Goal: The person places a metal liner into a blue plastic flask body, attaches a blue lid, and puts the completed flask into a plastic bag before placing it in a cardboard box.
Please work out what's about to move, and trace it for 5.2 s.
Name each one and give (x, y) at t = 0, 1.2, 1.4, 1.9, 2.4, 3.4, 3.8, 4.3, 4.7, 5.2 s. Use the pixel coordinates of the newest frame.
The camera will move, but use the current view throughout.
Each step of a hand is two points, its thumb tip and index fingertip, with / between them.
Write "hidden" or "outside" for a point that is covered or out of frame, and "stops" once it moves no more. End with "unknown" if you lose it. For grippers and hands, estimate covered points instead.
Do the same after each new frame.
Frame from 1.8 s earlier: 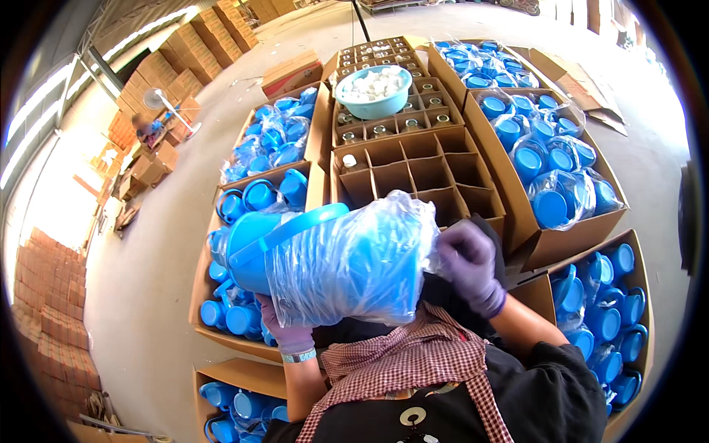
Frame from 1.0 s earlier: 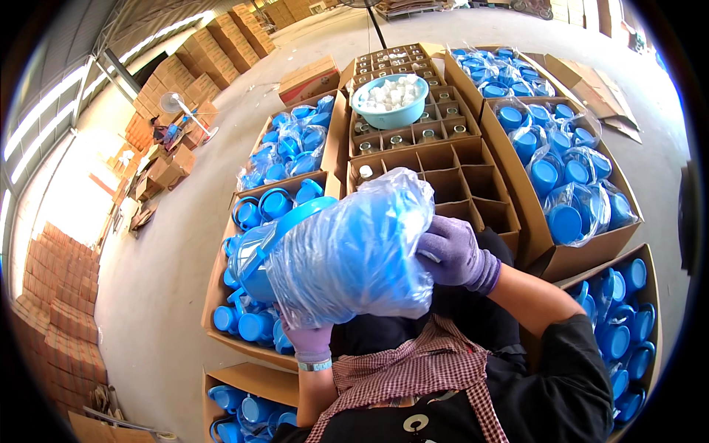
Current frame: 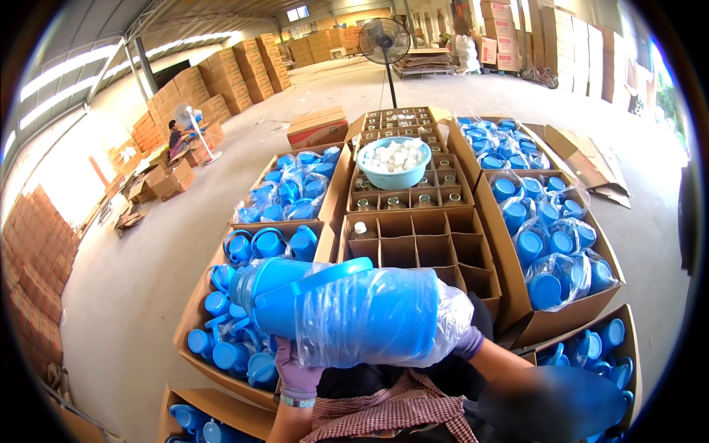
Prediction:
blue plastic flask with white stopper: (341, 310) (391, 277) (411, 292) (420, 325) (404, 240) (292, 258) (285, 261) (301, 290) (303, 291) (300, 297)
clear plastic bag: (382, 318) (399, 345) (379, 342) (371, 341) (393, 240) (278, 265) (279, 275) (283, 275) hidden hidden
blue cup-shaped cap: (304, 240) (304, 240) (304, 240) (304, 240) (304, 240) (304, 240) (304, 240) (304, 240) (304, 242) (293, 289)
left hand: (275, 338)/(300, 319) (339, 316)/(340, 298) (383, 308)/(372, 270) (420, 272)/(416, 274) (470, 304)/(472, 277) (270, 289)/(266, 276) (270, 288)/(264, 276) (273, 290)/(266, 277) (292, 267)/(290, 258) (290, 280)/(290, 274)
right hand: (425, 322)/(417, 301) (449, 317)/(445, 309) (485, 289)/(470, 266) (468, 339)/(480, 275) (504, 261)/(507, 241) (287, 227)/(291, 219) (271, 256)/(286, 230) (290, 274)/(302, 267) (301, 246)/(304, 225) (298, 299)/(293, 290)

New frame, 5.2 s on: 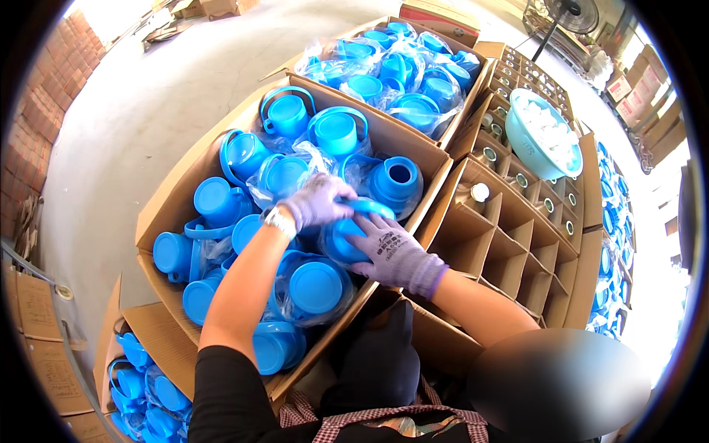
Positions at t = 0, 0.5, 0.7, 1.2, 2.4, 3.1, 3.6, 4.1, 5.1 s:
blue flask body with handles: (382, 197) (382, 197) (397, 190) (386, 194) (394, 195) (404, 190) (401, 184) (602, 264) outside
blue flask lid with spout: (395, 181) (395, 181) (402, 174) (385, 178) (398, 166) (405, 155) (409, 154) (646, 139) (544, 432)
clear plastic bag: (408, 206) hidden hidden hidden (380, 204) (402, 209) (399, 201) (596, 313) outside
left hand: (349, 217)/(351, 205) (349, 257)/(336, 256) (349, 259)/(339, 253) (352, 255)/(344, 247) (344, 216)/(330, 188) (361, 148)/(348, 145) (378, 205)/(376, 207) (472, 318)/(489, 300) (442, 435)/(450, 427)
right hand: (356, 269)/(351, 245) (323, 185)/(347, 171) (343, 172)/(359, 168) (374, 170)/(385, 169) (407, 151)/(409, 152) (409, 123)/(411, 132) (409, 120)/(409, 127) (645, 132)/(625, 70) (510, 438)/(511, 432)

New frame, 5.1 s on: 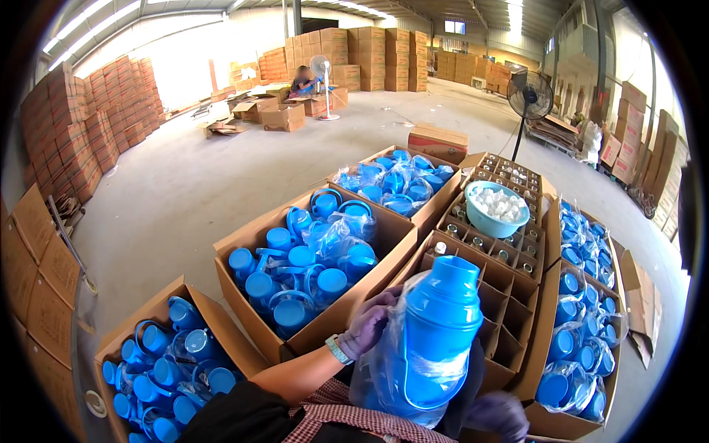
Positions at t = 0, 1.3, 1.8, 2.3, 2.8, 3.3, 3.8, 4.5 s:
blue flask body with handles: (421, 365) (425, 369) (427, 353) (431, 356) (421, 349) (425, 348) (428, 350) (430, 351)
blue flask lid with spout: (446, 293) (451, 315) (445, 296) (446, 294) (442, 290) (443, 291) (447, 292) (448, 293)
clear plastic bag: (399, 365) (383, 407) (367, 397) (413, 407) (383, 419) (395, 407) (396, 407) (410, 412)
left hand: (386, 309)/(393, 313) (422, 302)/(443, 303) (412, 294)/(427, 292) (409, 327)/(429, 310) (409, 302)/(417, 287) (413, 298)/(422, 290) (419, 296)/(422, 292) (412, 321)/(434, 310)
right hand: (479, 400)/(481, 399) (447, 350)/(480, 320) (448, 344)/(464, 311) (474, 316)/(469, 312) (450, 331)/(474, 295) (436, 330)/(456, 294) (446, 335)/(463, 304) (473, 318)/(469, 313)

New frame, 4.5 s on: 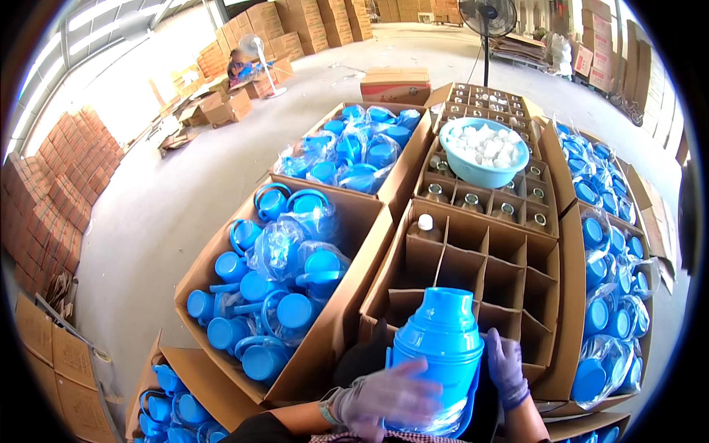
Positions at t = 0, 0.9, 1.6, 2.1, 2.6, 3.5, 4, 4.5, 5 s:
blue flask lid with spout: (442, 326) (444, 324) (344, 252) (340, 259) (344, 284) (450, 265) (452, 319) (448, 331) (448, 332)
clear plastic bag: (432, 422) (410, 438) (380, 429) stops
shiny metal liner with white stopper: (424, 229) (424, 229) (422, 229) (432, 206) (471, 229) (448, 338) (444, 360) (451, 326) (455, 293)
left hand: (384, 407)/(422, 366) (370, 384)/(405, 364) (311, 257)/(345, 235) (312, 241)/(347, 226) (369, 263)/(396, 251) (421, 231)/(450, 232) (436, 289)/(460, 279) (433, 299)/(463, 290) (434, 304)/(461, 288)
right hand: (484, 345)/(478, 332) (491, 344)/(485, 323) (422, 231)/(429, 211) (446, 191)/(456, 154) (478, 75)/(471, 77) (443, 314)/(446, 297) (463, 284)/(461, 266) (461, 323)/(450, 275) (449, 331)/(457, 278)

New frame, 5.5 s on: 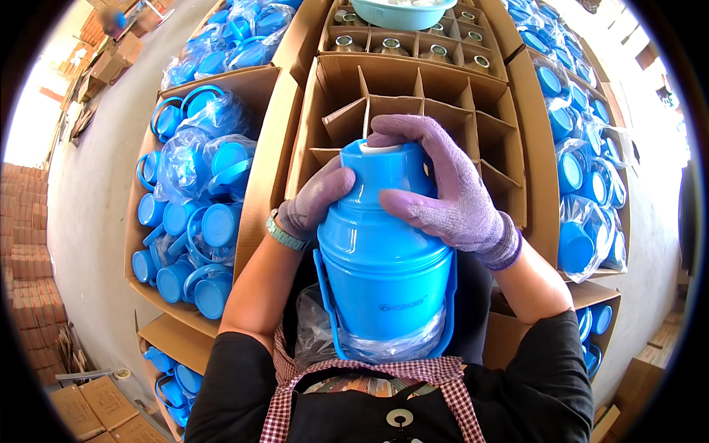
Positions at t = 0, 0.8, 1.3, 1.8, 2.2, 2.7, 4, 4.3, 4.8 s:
blue flask body with handles: (388, 305) (406, 348) (369, 431) outside outside outside (344, 441) outside outside
blue flask lid with spout: (385, 208) (428, 332) (479, 361) outside outside outside outside outside hidden
clear plastic bag: (366, 340) (352, 335) (359, 334) (353, 361) (362, 365) (354, 368) (343, 348) (336, 324) (260, 287)
shiny metal liner with white stopper: (382, 146) (440, 175) hidden hidden hidden hidden (551, 442) outside (356, 426)
left hand: (349, 165)/(396, 146) (391, 204)/(423, 189) (391, 404)/(374, 324) outside/(373, 370) outside/(381, 382) (352, 428)/(384, 345) (284, 311)/(287, 285) (319, 364)/(327, 350) (280, 385)/(307, 322)
right hand: (385, 208)/(381, 126) (518, 330)/(336, 194) (509, 343)/(485, 322) outside outside outside outside/(505, 429) unknown

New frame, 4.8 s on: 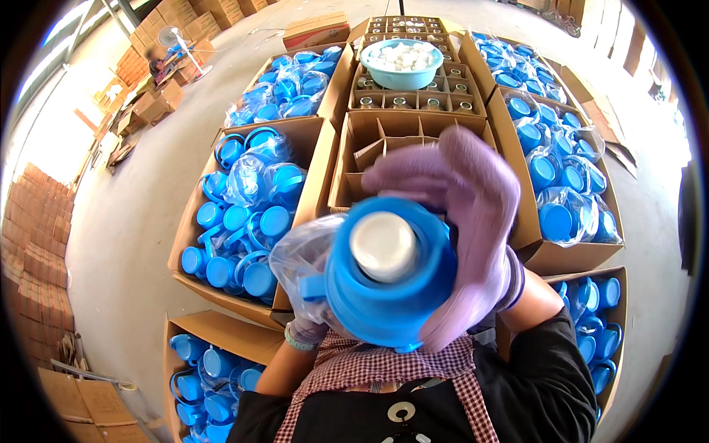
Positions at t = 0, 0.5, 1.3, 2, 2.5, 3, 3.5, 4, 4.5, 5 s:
blue flask body with handles: (360, 305) (323, 233) (341, 232) (357, 223) (359, 220) (378, 222) (384, 224) (392, 213) (392, 204) (399, 191)
blue flask lid with spout: (391, 271) (228, 197) (234, 195) (235, 187) (238, 180) (253, 166) (268, 165) (294, 170) (314, 132) (457, 105)
clear plastic bag: (305, 266) (334, 237) (347, 232) (357, 223) (362, 221) (380, 227) (384, 226) (390, 222) (392, 217) (357, 179)
shiny metal liner with white stopper: (383, 247) hidden hidden hidden hidden hidden hidden hidden (272, 109) (486, 65)
left hand: (326, 282)/(348, 250) (250, 257)/(268, 231) (255, 257)/(269, 233) (260, 248)/(273, 221) (261, 242)/(277, 215) (273, 239)/(289, 213) (282, 233)/(298, 210) (306, 226)/(320, 208) (320, 218)/(319, 197) (366, 161)/(357, 133)
right hand: (425, 362)/(443, 131) (411, 256)/(404, 233) (414, 262)/(426, 237) (423, 246)/(435, 223) (423, 243)/(436, 217) (455, 226)/(442, 213) (445, 240)/(443, 219) (459, 236)/(469, 219) (455, 229)/(446, 219) (498, 166)/(483, 154)

